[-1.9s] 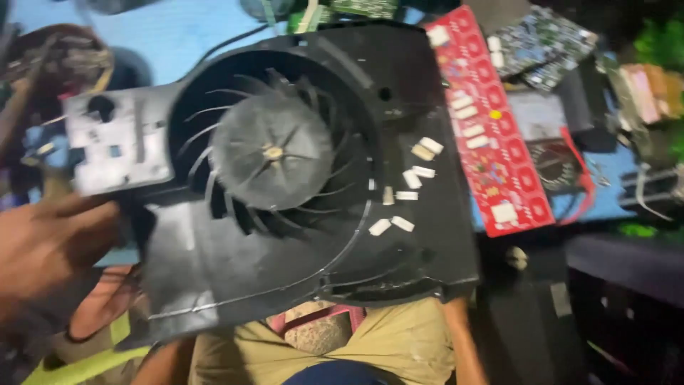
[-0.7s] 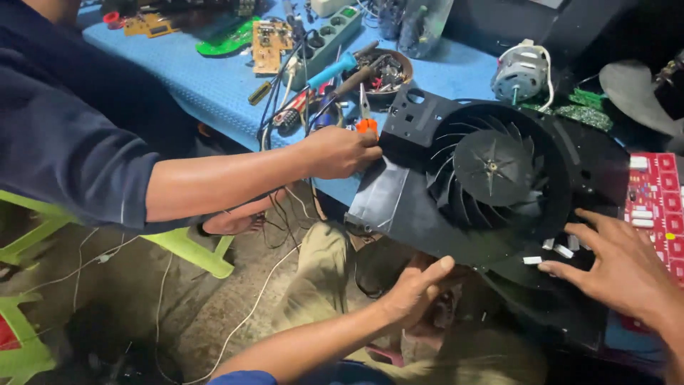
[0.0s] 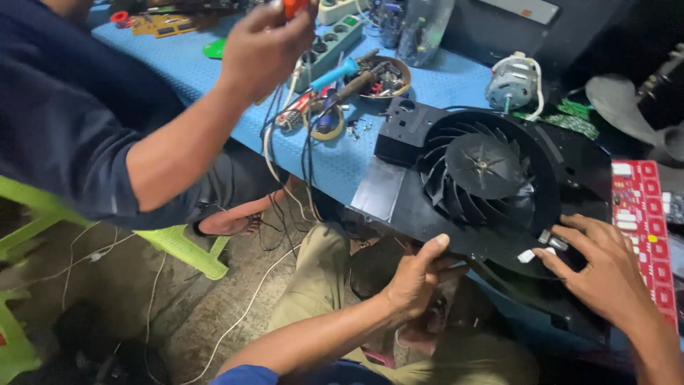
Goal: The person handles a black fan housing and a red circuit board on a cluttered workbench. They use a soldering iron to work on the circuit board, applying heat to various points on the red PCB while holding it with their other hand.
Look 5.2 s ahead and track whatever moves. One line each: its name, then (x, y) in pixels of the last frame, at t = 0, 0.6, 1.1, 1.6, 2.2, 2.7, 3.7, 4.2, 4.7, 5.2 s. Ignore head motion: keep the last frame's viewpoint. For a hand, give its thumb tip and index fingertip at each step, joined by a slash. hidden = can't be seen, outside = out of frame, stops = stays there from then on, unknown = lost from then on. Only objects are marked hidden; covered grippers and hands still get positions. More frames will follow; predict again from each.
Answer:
bunch of small white ceramic resistors: (552, 243) (554, 245) (562, 241) (573, 242) (572, 243) (568, 244) (558, 240) (561, 241) stops
left hand: (442, 238)/(456, 237) (429, 258)/(453, 261) (389, 279)/(404, 270) (358, 284)/(376, 279) (363, 287)/(381, 283) (384, 291)/(398, 281) (432, 258)/(442, 276) (431, 248)/(451, 259) (433, 249)/(453, 261) (427, 254)/(438, 270)
right hand: (540, 260)/(550, 231) (542, 251)/(551, 234) (557, 243)/(562, 226) (563, 236)/(573, 224) (563, 230)/(566, 225) (567, 238)/(575, 237) (559, 234)/(560, 234) stops

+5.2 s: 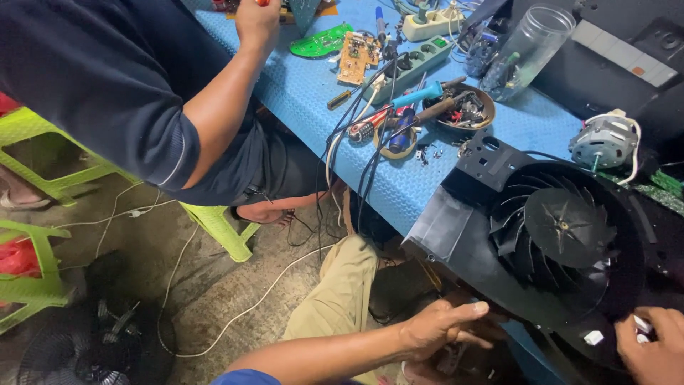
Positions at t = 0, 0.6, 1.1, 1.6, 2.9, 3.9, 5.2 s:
bunch of small white ceramic resistors: (642, 327) (640, 343) (640, 343) (640, 343) (628, 341) (627, 330) (652, 345)
left hand: (486, 306)/(494, 326) (462, 308)/(482, 323) (434, 298)/(455, 302) (430, 314)/(445, 307) (437, 321)/(454, 308) (434, 341)/(448, 329) (438, 333)/(434, 337)
right hand: (630, 312)/(631, 315) (654, 312)/(655, 307) unknown

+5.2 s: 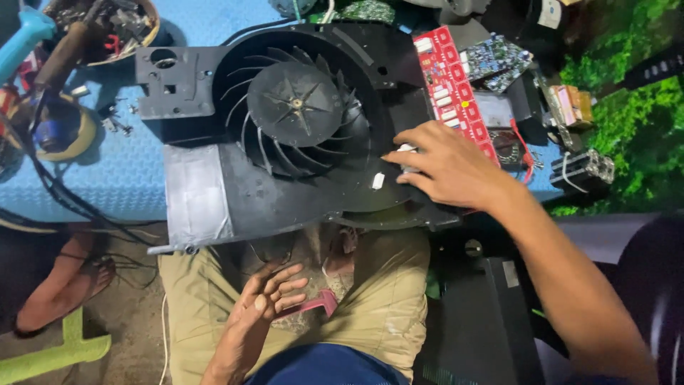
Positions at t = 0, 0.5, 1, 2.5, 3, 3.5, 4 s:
bunch of small white ceramic resistors: (407, 156) (405, 157) hidden (389, 169) (486, 85) (474, 100) (477, 95)
left hand: (268, 293)/(273, 293) (278, 290)/(285, 262) (297, 338)/(300, 294) (302, 314)/(301, 286) (306, 313)/(306, 286) stops
right hand: (403, 180)/(389, 156) (392, 163)/(394, 155) (404, 134)/(399, 135) (390, 176)/(383, 170) (479, 91)/(482, 87) (477, 94)/(488, 96) (472, 92)/(485, 94)

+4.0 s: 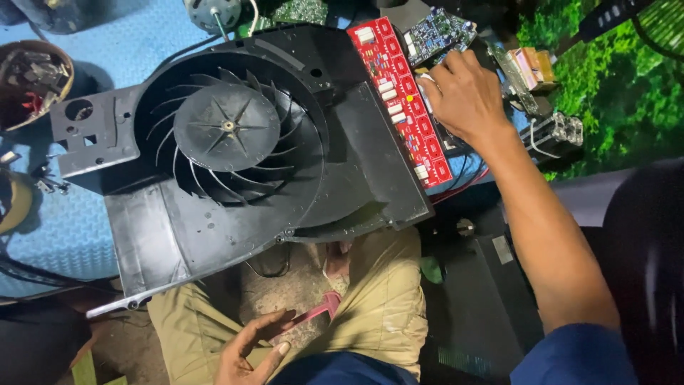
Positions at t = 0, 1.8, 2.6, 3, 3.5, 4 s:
bunch of small white ceramic resistors: (426, 81) (437, 92) stops
right hand: (421, 79)/(437, 78) (392, 271)/(389, 268) stops

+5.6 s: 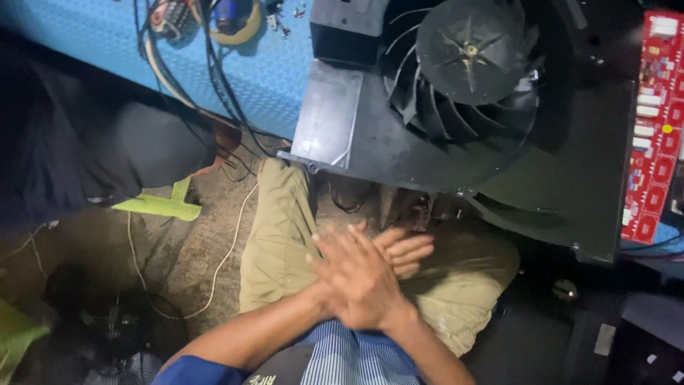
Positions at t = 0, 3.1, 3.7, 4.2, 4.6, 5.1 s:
left hand: (362, 236)/(357, 227) (357, 246)/(396, 238) (356, 245)/(393, 236) (355, 241)/(384, 220) (349, 218)/(330, 223) (333, 176)/(361, 158)

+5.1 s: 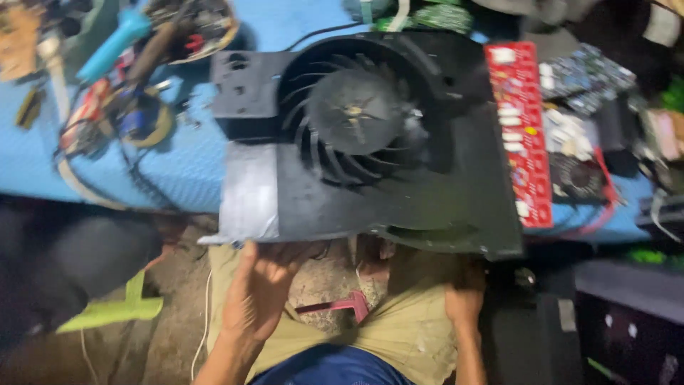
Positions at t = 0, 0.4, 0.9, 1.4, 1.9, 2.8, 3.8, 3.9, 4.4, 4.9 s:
left hand: (257, 243)/(284, 218) (256, 233)/(267, 193) (269, 228)/(280, 186) (260, 233)/(285, 199) (263, 232)/(274, 194) (274, 232)/(279, 191) (278, 231)/(278, 187) (280, 230)/(280, 187) (300, 227)/(300, 180) (302, 229)/(312, 192)
right hand: (457, 284)/(459, 264) (447, 283)/(468, 262) (446, 275)/(463, 259) (447, 280)/(462, 262) (443, 278)/(462, 262) (447, 274)/(465, 259) (447, 274)/(466, 258) (448, 274)/(465, 259) (518, 248)/(520, 234) (538, 221)/(540, 217)

